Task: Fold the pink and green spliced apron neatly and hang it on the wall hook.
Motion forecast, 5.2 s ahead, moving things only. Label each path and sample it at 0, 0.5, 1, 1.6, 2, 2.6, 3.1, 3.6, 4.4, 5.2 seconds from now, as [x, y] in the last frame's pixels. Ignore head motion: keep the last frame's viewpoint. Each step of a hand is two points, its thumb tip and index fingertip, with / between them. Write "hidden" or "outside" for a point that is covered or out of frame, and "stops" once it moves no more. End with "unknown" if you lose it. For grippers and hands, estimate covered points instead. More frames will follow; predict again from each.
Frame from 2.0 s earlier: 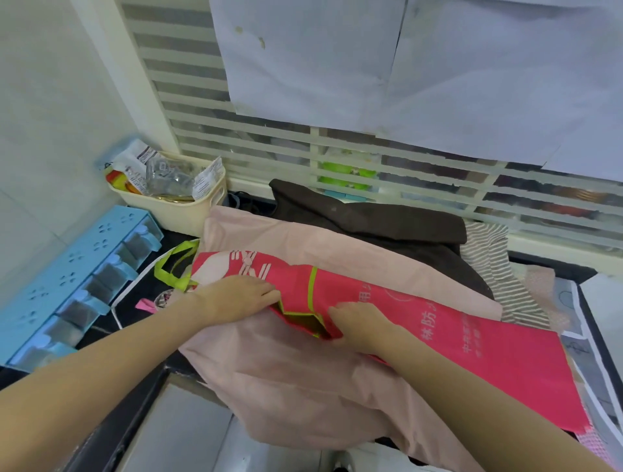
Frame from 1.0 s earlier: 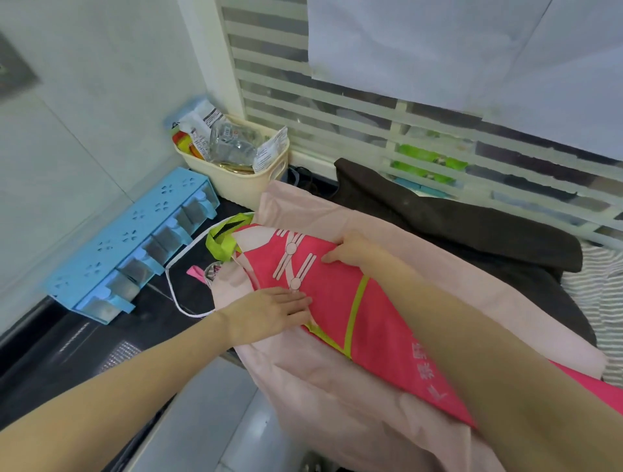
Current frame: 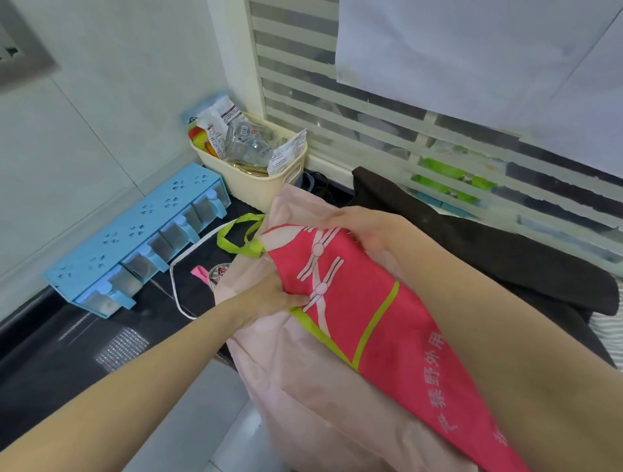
hot pink apron with green trim: [409, 355] [411, 336] [389, 310] [391, 331] [383, 325] [379, 317] [378, 309] [381, 338] [383, 349] [386, 340]
left hand: [313, 298]/[315, 269] [324, 288]/[326, 264] [275, 190]/[274, 214] [336, 309]/[337, 302] [340, 304]/[333, 303] [361, 353]/[357, 345] [358, 339]/[352, 335] [358, 389]/[341, 356] [389, 468]/[403, 455] [384, 445]/[398, 459]
right hand: [310, 234]/[310, 233] [286, 184]/[286, 172] [407, 242]/[403, 247] [436, 362]/[444, 363] [427, 370]/[434, 357] [444, 401]/[437, 382] [439, 408]/[428, 400] [446, 441]/[441, 437] [465, 468]/[445, 414] [439, 432]/[451, 439]

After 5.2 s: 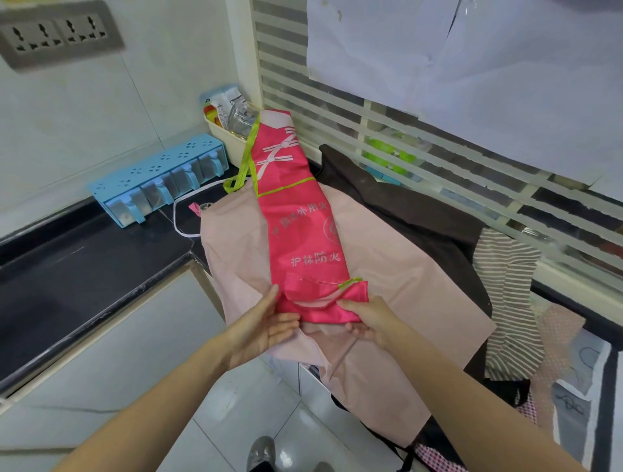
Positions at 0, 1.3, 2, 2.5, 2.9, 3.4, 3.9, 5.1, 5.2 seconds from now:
left hand: [285, 283]/[299, 307] [276, 320]/[274, 328] [296, 327]/[307, 303] [276, 308]/[265, 321] [266, 300]/[252, 313] [295, 328]/[295, 287] [277, 305]/[286, 296] [292, 300]/[292, 269] [298, 312]/[295, 276]
right hand: [334, 302]/[341, 308] [333, 307]/[352, 318] [317, 331]/[318, 283] [331, 313]/[329, 300] [326, 295]/[332, 298] [327, 300]/[335, 297] [331, 311]/[327, 292] [340, 280]/[347, 281] [334, 278]/[341, 268]

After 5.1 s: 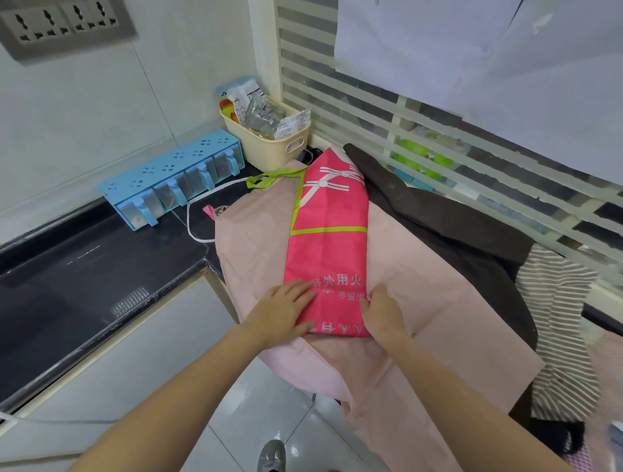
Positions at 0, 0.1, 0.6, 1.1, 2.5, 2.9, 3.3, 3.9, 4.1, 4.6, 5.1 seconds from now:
hot pink apron with green trim: [328, 251] [328, 250] [328, 239] [334, 249] [339, 264] [342, 269] [342, 275] [346, 258] [347, 258] [349, 261] [350, 265]
left hand: [317, 322]/[314, 283] [323, 334]/[317, 290] [297, 297]/[295, 280] [294, 270]/[293, 265] [306, 270]/[292, 278] [331, 253]/[320, 242] [336, 254]/[334, 244] [333, 243]/[325, 243] [333, 235]/[332, 230] [327, 234]/[321, 226] [333, 227]/[325, 245]
right hand: [366, 297]/[374, 297] [361, 295]/[368, 283] [354, 304]/[355, 285] [351, 275]/[358, 286] [342, 284]/[354, 283] [346, 260]/[367, 267] [336, 208]/[323, 208] [344, 182]/[352, 190] [349, 196]/[352, 191] [380, 203]/[380, 188] [353, 195]/[356, 198]

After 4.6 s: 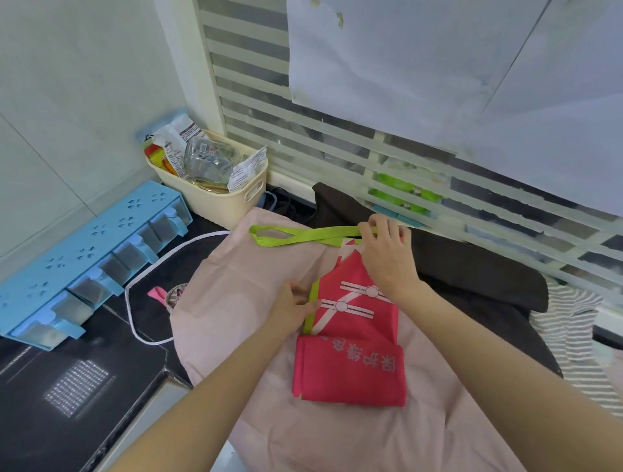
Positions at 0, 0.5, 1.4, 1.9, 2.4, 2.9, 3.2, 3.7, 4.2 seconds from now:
hot pink apron with green trim: [352, 333] [354, 339] [352, 329] [345, 332] [343, 333] [360, 357] [359, 361] [368, 366] [362, 372]
left hand: [319, 302]/[308, 293] [324, 292]/[319, 317] [318, 289]/[315, 311] [327, 346]/[327, 343] [326, 352]/[298, 365] [322, 340]/[325, 332] [330, 351]/[325, 343] [354, 398]/[352, 356] [365, 325]/[361, 326]
right hand: [373, 254]/[370, 238] [339, 249]/[342, 251] [345, 341]/[357, 344] [345, 358]/[361, 363] [367, 395]/[356, 365] [382, 352]/[392, 350] [395, 355]/[401, 354] [383, 368]/[388, 357] [389, 302]/[375, 302]

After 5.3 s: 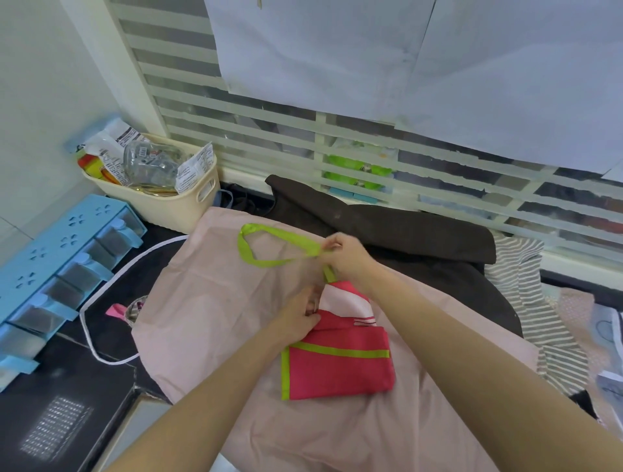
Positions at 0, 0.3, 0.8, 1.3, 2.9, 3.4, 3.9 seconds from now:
hot pink apron with green trim: [338, 350] [336, 349] [318, 350] [322, 328] [313, 259] [308, 205] [372, 275]
left hand: [313, 315]/[323, 296] [308, 310]/[318, 291] [300, 299]/[304, 289] [324, 299]/[323, 301] [301, 251]/[296, 238] [293, 209]/[301, 194] [350, 274]/[393, 241]
right hand: [317, 261]/[321, 249] [361, 181]/[372, 170] [326, 369]/[333, 355] [339, 324]/[329, 314] [383, 163]/[377, 125] [400, 266]/[389, 287] [433, 164]/[374, 178]

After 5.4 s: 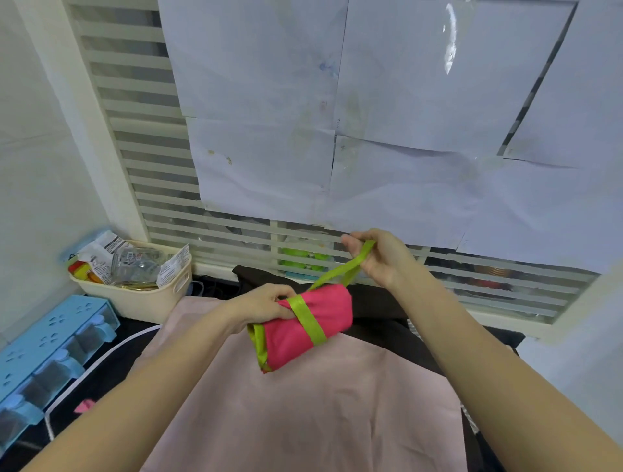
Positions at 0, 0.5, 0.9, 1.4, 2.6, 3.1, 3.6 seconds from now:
hot pink apron with green trim: [304, 324] [289, 260] [266, 286] [279, 297] [278, 297] [283, 296] [295, 294]
left hand: [299, 313]/[304, 308] [278, 265]/[284, 249] [258, 280]/[260, 272] [271, 283]/[272, 277] [278, 283]/[282, 278] [275, 281]/[280, 272] [279, 283]/[288, 276]
right hand: [356, 238]/[349, 235] [338, 287]/[333, 289] [373, 249]/[365, 229] [304, 263]/[303, 259] [291, 285]/[304, 286] [315, 250]/[310, 257] [336, 241]/[330, 250]

